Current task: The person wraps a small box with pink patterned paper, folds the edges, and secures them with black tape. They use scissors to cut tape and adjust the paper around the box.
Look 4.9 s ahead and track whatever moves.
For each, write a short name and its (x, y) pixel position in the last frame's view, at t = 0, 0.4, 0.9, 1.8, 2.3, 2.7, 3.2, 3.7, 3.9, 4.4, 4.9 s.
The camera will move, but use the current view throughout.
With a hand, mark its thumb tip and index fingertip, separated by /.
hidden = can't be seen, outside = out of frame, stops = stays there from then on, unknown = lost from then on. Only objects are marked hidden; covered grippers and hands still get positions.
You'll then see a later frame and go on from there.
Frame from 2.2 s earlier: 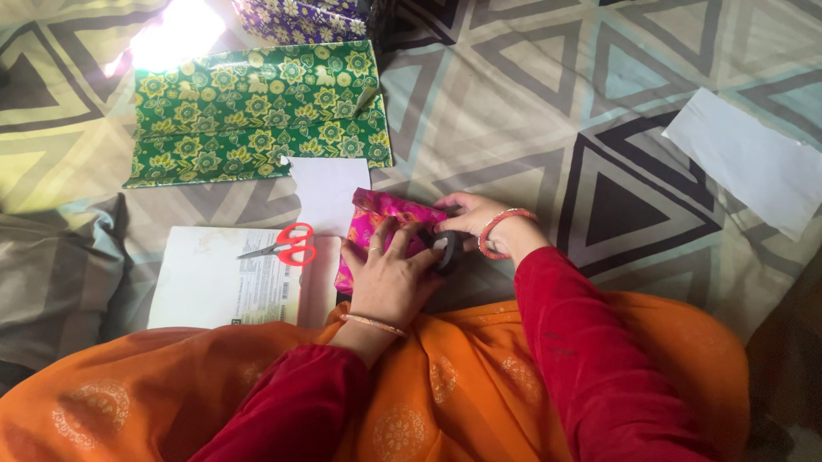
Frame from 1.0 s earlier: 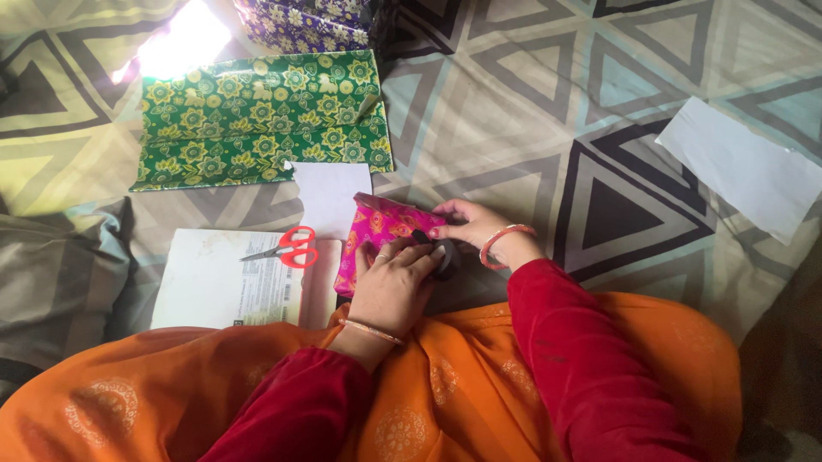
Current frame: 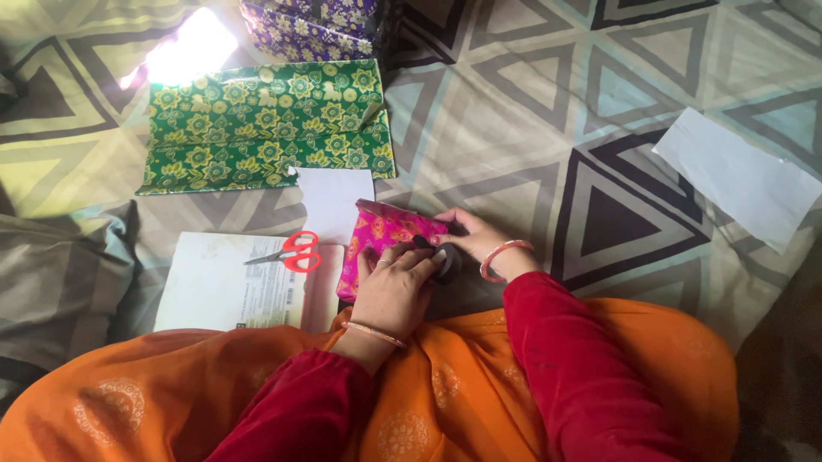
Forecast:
small box wrapped in pink patterned paper: (385, 243) (386, 242) (397, 257) (384, 254) (386, 254) (383, 251) (385, 252) (383, 241) (394, 253) (401, 266) (384, 243)
black tape roll: (444, 262) (447, 261) (444, 265) (444, 265) (444, 265) (446, 261) (433, 254) (437, 246) stops
red-handled scissors: (289, 254) (289, 254) (289, 254) (294, 247) (316, 249) (321, 247) (327, 245) (344, 203) (412, 213) (447, 225) (437, 210)
left hand: (430, 284)/(440, 255) (431, 282)/(440, 255) (358, 238)/(354, 230) (294, 259)/(277, 238) (323, 251)/(304, 249) (325, 240)/(322, 232) (321, 234)/(323, 225) (332, 192)/(330, 183) (399, 201)/(387, 175) (434, 212)/(437, 168) (418, 226)/(405, 216)
right hand: (436, 239)/(434, 222) (434, 235)/(431, 224) (444, 217)/(435, 220) (464, 216)/(451, 216) (453, 225)/(444, 219) (455, 224)/(446, 222) (456, 222)/(447, 220) (453, 218)/(443, 215) (448, 216)/(445, 201) (451, 233)/(436, 209) (434, 220)/(430, 206)

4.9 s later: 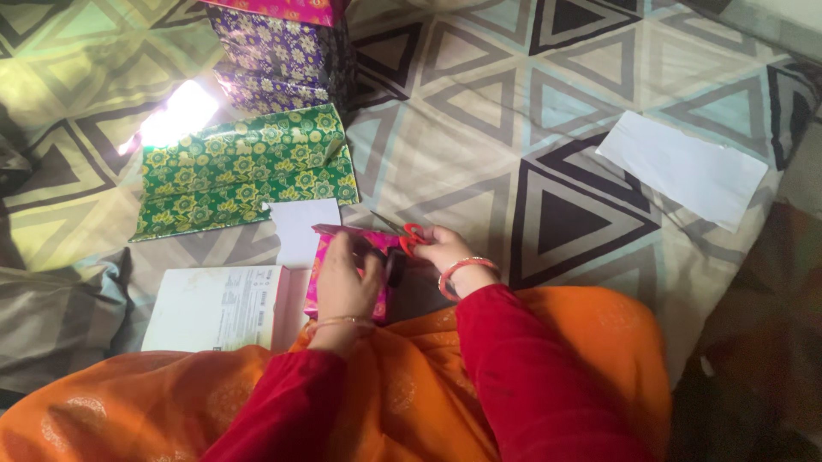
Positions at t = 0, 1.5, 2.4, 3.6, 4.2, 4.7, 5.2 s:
black tape roll: (393, 267) (383, 238) (388, 231) (387, 235) (349, 225) (217, 287) (212, 294)
red-handled scissors: (405, 234) (416, 257) (416, 261) (410, 264) (401, 264) (292, 280) (230, 303)
left hand: (377, 249)/(365, 242) (383, 217)/(380, 215) (374, 234)/(390, 216) (387, 212)/(385, 216) (344, 200)/(346, 203) (212, 266)/(211, 262) (193, 289)/(188, 266)
right hand: (409, 244)/(406, 231) (421, 274)/(427, 246) (435, 273)/(425, 258) (426, 279)/(426, 260) (414, 279)/(423, 262) (287, 286)/(318, 281) (241, 298)/(249, 293)

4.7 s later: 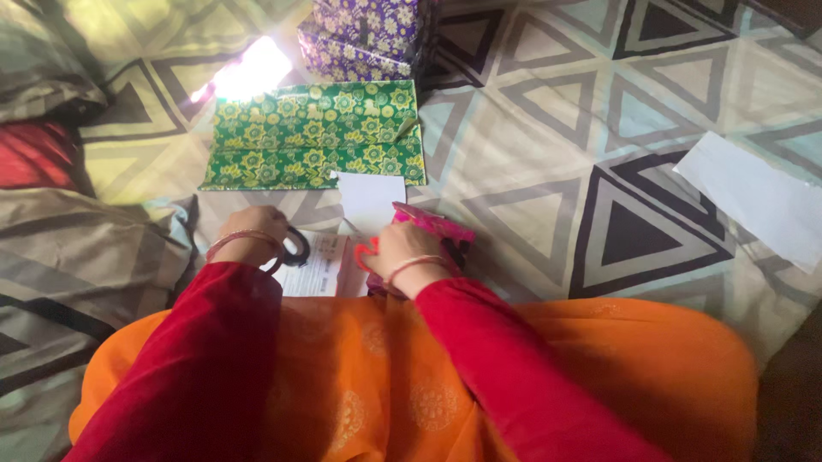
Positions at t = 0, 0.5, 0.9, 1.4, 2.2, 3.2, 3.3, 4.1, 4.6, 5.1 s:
small box wrapped in pink patterned paper: (437, 244) (437, 244) (432, 259) (445, 253) (438, 256) (446, 267) (443, 270) (442, 258) stops
red-handled scissors: (365, 249) (303, 262) (329, 261) stops
left hand: (288, 225)/(284, 221) (270, 244)/(265, 221) (415, 253)/(421, 241) (462, 275)/(466, 237) (418, 243)/(409, 212) (423, 269)/(419, 239) (419, 261)/(421, 241) (416, 262)/(419, 257) stops
right hand: (359, 253)/(386, 253) (314, 259)/(319, 256) (467, 226)/(464, 223) (476, 246)/(492, 243) (468, 248)/(489, 229) (452, 268)/(440, 228) (452, 267)/(443, 227) (452, 263)/(451, 256) (450, 265)/(452, 219) (459, 252)/(461, 236)

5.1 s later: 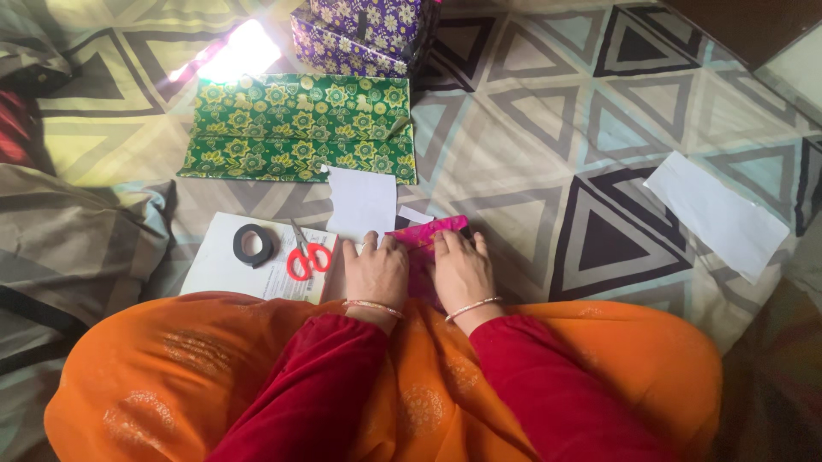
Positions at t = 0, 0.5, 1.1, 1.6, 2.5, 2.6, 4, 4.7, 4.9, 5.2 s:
black tape roll: (253, 244) (253, 244) (253, 244) (253, 244) (253, 244) (253, 244) (388, 245) (408, 248) (419, 247) (417, 253)
left hand: (399, 257)/(395, 255) (415, 265)/(435, 227) (403, 259)/(405, 230) (401, 262)/(397, 257) (400, 262)/(398, 259) (402, 266)/(395, 261) (376, 240)/(381, 228) (397, 246)/(398, 233) (417, 260)/(409, 229) (425, 271)/(416, 235)
right hand: (438, 251)/(440, 236) (436, 262)/(440, 250) (432, 271)/(438, 232) (435, 263)/(434, 235) (432, 260)/(428, 251) (432, 262)/(429, 253) (430, 254)/(430, 229) (421, 253)/(422, 241) (431, 248)/(432, 243) (431, 248)/(432, 244)

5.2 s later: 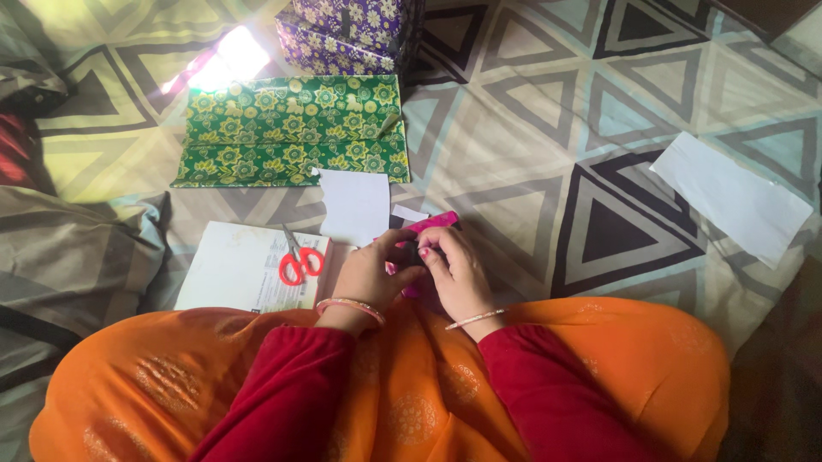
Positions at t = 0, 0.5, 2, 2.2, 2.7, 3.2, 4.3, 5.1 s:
small box wrapped in pink patterned paper: (423, 254) (422, 252) (424, 274) stops
black tape roll: (410, 255) (418, 260) (266, 245) (280, 244) (291, 244) (299, 246) (298, 270) (287, 271)
red-handled scissors: (297, 259) (297, 259) (290, 273) (297, 275) (328, 249) (366, 247) (348, 261) (337, 259)
left hand: (421, 273)/(411, 235) (416, 283)/(419, 242) (283, 218)/(290, 231) (299, 217)/(304, 226) (303, 213)/(309, 216) (304, 220)/(318, 220) (320, 227)/(326, 233) (309, 226)/(311, 232)
right hand: (424, 250)/(426, 245) (437, 242)/(438, 240) (305, 276)/(324, 269) (307, 278)/(326, 266) (337, 258)/(353, 247) (388, 273)/(399, 246) (374, 280)/(387, 252) (362, 268)/(374, 254)

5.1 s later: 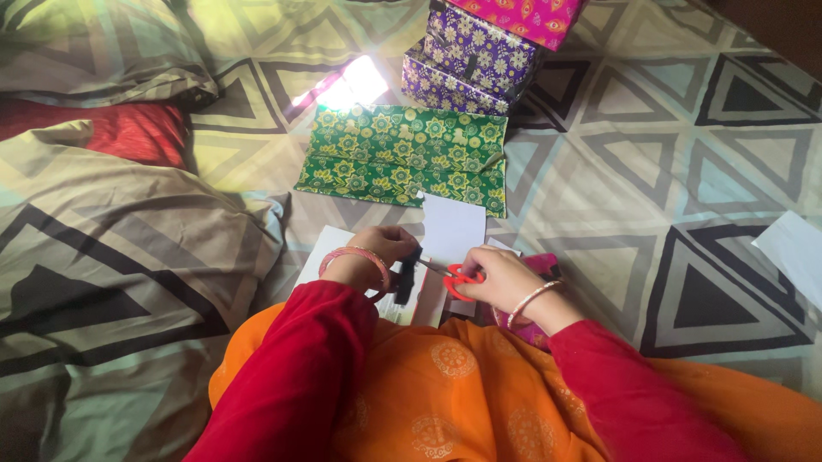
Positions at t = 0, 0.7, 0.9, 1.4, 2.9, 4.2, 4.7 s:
black tape roll: (405, 280) (386, 265) (381, 260) stops
red-handled scissors: (451, 276) (417, 283) (415, 284) stops
left hand: (414, 242)/(414, 247) (384, 237)/(385, 237) (390, 239)/(390, 239) (415, 251)/(413, 252) (478, 293)/(480, 263) (498, 291)/(499, 273) (489, 300)/(498, 269)
right hand: (460, 287)/(471, 276) (412, 294)/(428, 277) (407, 292)/(428, 285) (442, 263)/(439, 263) (504, 260)/(499, 248) (527, 271)/(528, 265) (507, 257)/(510, 248)

